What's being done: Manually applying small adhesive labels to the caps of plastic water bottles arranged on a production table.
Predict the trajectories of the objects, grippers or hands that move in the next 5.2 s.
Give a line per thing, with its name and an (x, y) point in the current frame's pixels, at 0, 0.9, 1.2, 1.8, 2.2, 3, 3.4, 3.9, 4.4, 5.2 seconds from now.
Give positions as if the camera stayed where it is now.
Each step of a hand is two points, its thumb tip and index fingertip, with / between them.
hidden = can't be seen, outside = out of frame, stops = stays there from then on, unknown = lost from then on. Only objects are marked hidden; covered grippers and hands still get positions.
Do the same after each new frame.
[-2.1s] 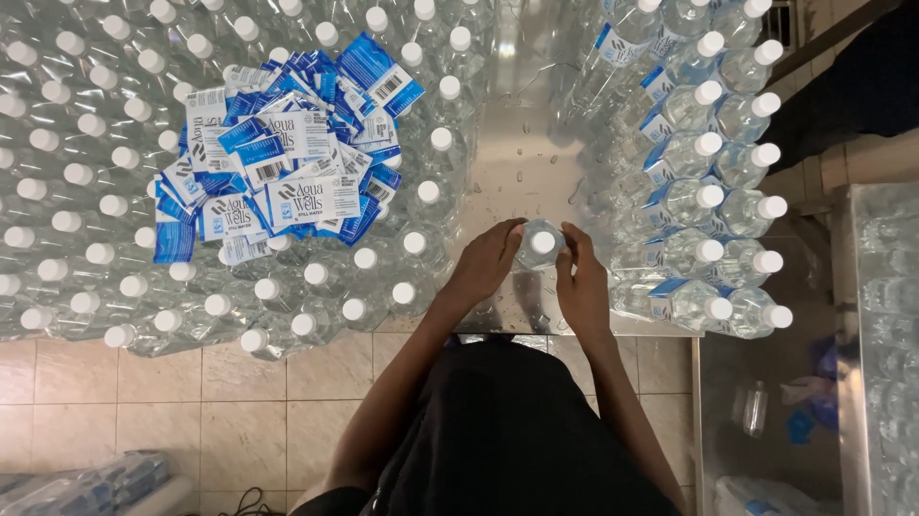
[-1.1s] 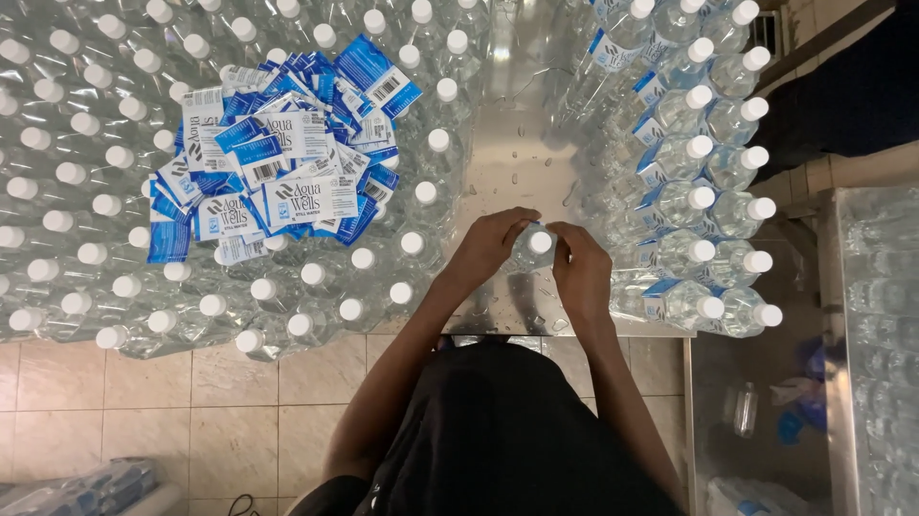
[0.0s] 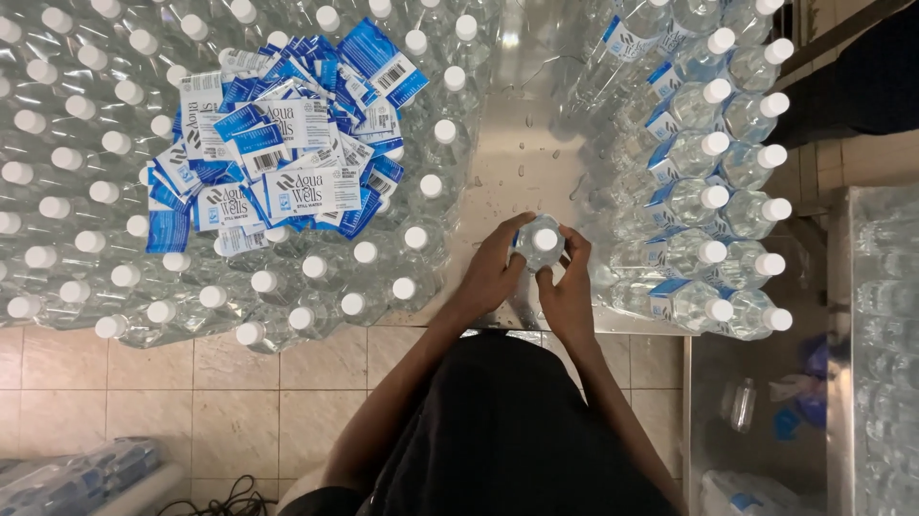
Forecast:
clear water bottle with white cap: (540, 244) (540, 244) (540, 244) (539, 245) (540, 244) (535, 247) (539, 247) (539, 249) (534, 249) (614, 95)
left hand: (514, 251)/(531, 214) (523, 213)/(537, 213) (526, 206)/(525, 237) (526, 204)/(526, 226) (527, 214)/(543, 208) (502, 221)/(524, 215) (504, 233)/(519, 220) (502, 240)/(509, 235) (511, 266)/(506, 232) (483, 341)/(486, 321)
right hand: (546, 268)/(564, 227) (569, 248)/(565, 221) (571, 236)/(562, 223) (574, 230)/(560, 220) (514, 268)/(577, 216) (527, 276)/(556, 233) (553, 255)/(556, 246) (559, 256)/(559, 252) (496, 265)/(533, 235) (577, 131)/(600, 145)

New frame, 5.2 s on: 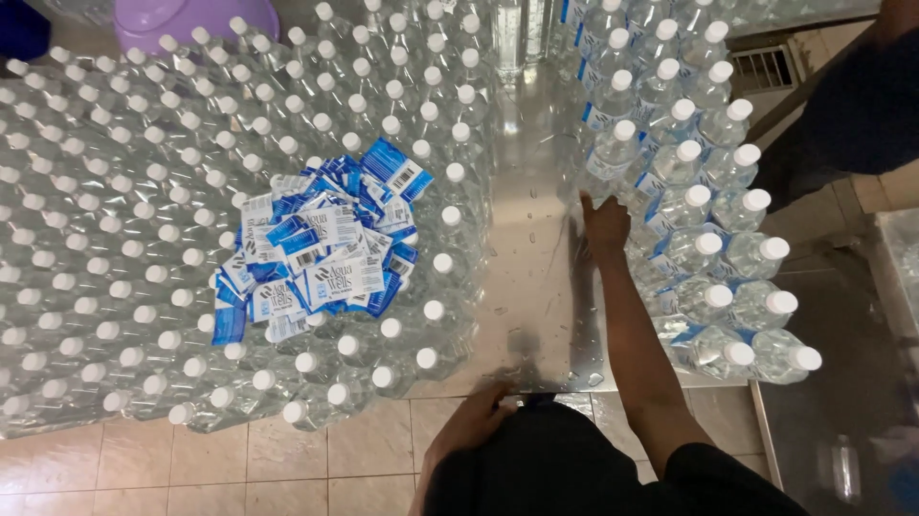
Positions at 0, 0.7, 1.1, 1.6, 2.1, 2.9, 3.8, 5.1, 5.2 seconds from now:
clear water bottle with white cap: hidden outside (510, 44) (521, 234) (494, 291) (546, 274) stops
blue and white bottle label: (343, 278) (343, 278) (343, 278) (351, 269) (382, 289) (515, 325) (540, 339) (553, 246) (557, 245)
right hand: (582, 195)/(607, 204) (496, 17)/outside (489, 57)/(535, 16) (505, 244)/(551, 205) (534, 296)/(526, 274) (521, 328)/(535, 344) (538, 342)/(552, 325) (565, 287)/(570, 281) (565, 288)/(572, 283)

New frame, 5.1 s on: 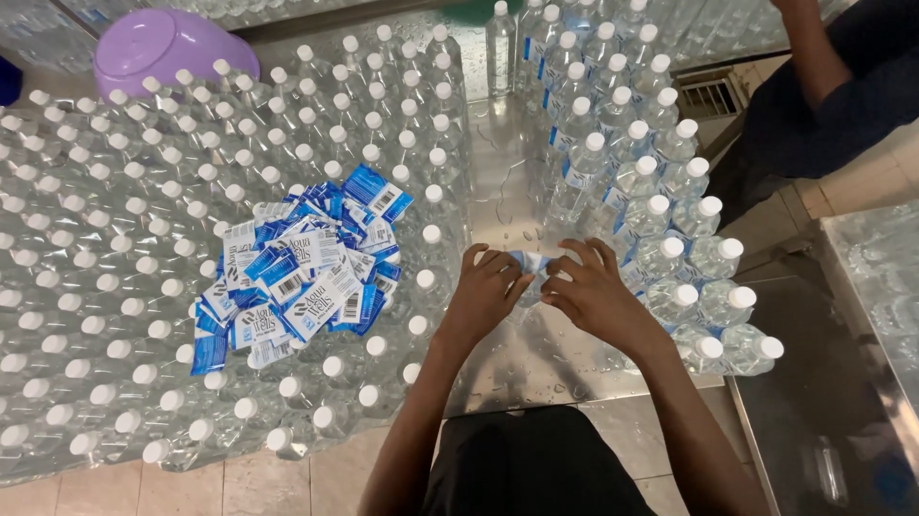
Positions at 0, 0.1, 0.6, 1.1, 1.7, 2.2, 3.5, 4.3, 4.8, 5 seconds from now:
blue and white bottle label: (528, 264) (532, 262) (510, 280) (545, 284) (524, 275) (520, 282) hidden hidden hidden hidden
left hand: (535, 275)/(519, 282) (536, 277)/(520, 281) (514, 269)/(519, 258) (516, 272)/(523, 263) (517, 289)/(514, 253) (507, 288)/(509, 267) (509, 293)/(501, 264) (502, 292)/(504, 269) (504, 298)/(505, 270) (496, 302)/(500, 279)
right hand: (543, 301)/(547, 295) (543, 302)/(548, 297) (534, 311)/(539, 306) (542, 283)/(543, 274) (541, 283)/(546, 260) (543, 287)/(534, 267) (543, 302)/(544, 269) (540, 302)/(550, 270) (531, 310)/(550, 271) (527, 313)/(548, 272)

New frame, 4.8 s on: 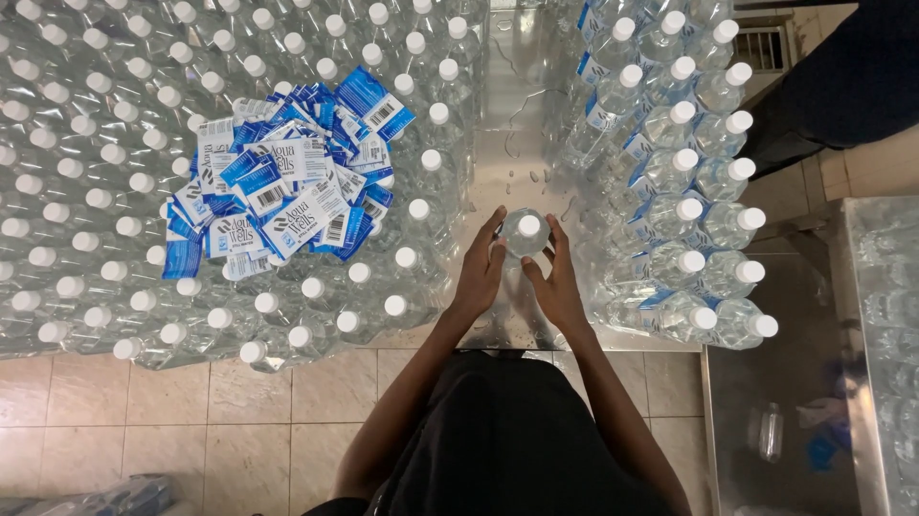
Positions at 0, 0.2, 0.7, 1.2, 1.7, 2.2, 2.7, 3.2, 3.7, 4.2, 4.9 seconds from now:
clear water bottle with white cap: (524, 234) (523, 235) (522, 241) (530, 235) (603, 161) stops
clear water bottle with white cap: (399, 310) (399, 310) (399, 310) (399, 310) (399, 310) (399, 310) (403, 312) (474, 309) (515, 287) stops
blue and white bottle label: (306, 216) (306, 216) (306, 216) (306, 216) (306, 216) (306, 216) (314, 213) (324, 221) (308, 224) (482, 306) (514, 339)
left hand: (499, 240)/(504, 211) (490, 244)/(497, 220) (489, 241)/(495, 241) (494, 237)/(495, 232) (498, 308)/(500, 287) (357, 362)/(374, 343) (309, 266)/(300, 232) (292, 254)/(293, 237) (274, 242)/(272, 229) (431, 314)/(462, 300) (507, 358)/(516, 370)
right hand: (525, 257)/(552, 218) (521, 259)/(550, 219) (501, 271)/(556, 220) (509, 255)/(546, 228) (574, 179)/(580, 215) (470, 276)/(460, 249) (398, 342)/(425, 284) (455, 324)/(497, 288) (487, 312)/(531, 268) (512, 267)/(504, 275) (495, 351)/(534, 361)

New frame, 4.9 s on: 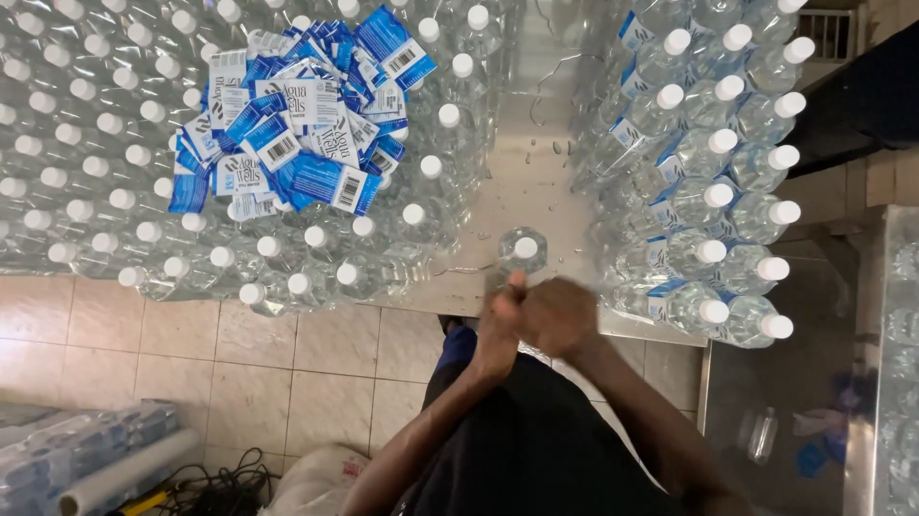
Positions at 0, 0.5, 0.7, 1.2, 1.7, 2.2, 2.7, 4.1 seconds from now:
blue and white bottle label: (507, 299) (533, 328) (520, 313) (489, 332) (499, 288) (527, 228) (512, 238) (517, 234)
left hand: (504, 318)/(513, 332) (508, 253)/(515, 309) (496, 247)/(511, 298) (477, 294)/(483, 283) (509, 234)/(501, 257) (534, 241)/(510, 235) (515, 230)/(536, 216) (500, 241)/(513, 209)
right hand: (492, 308)/(531, 324) (538, 305)/(543, 275) (518, 326)/(531, 297) (500, 321)/(515, 311) (527, 298)/(542, 287) (532, 277)/(541, 271) (518, 283)/(529, 281) (542, 254)/(558, 218)

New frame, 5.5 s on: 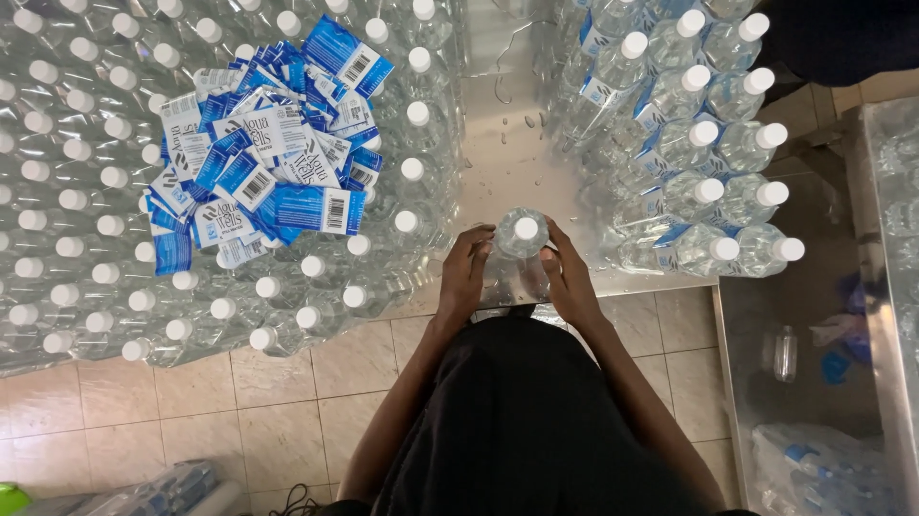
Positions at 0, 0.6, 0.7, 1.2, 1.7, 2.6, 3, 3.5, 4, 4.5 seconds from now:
clear water bottle with white cap: (521, 236) (519, 237) (527, 230) (605, 140) stops
blue and white bottle label: (320, 209) (320, 209) (320, 209) (320, 209) (320, 209) (382, 201) (498, 244) (503, 256) (509, 269) (506, 286)
left hand: (485, 243)/(492, 231) (486, 239)/(492, 240) (490, 238)/(490, 231) (478, 291)/(480, 268) (306, 301)/(314, 282) (367, 202)/(353, 173) (497, 230)/(494, 204) (475, 248)/(503, 270) (449, 211)/(500, 246) (502, 275)/(492, 253)
right hand: (543, 251)/(547, 219) (500, 263)/(530, 225) (505, 256)/(540, 220) (569, 165)/(591, 193) (405, 267)/(442, 207) (515, 263)/(565, 201) (522, 186)/(526, 222) (494, 246)/(520, 263) (505, 274)/(520, 247) (513, 279)/(517, 267)

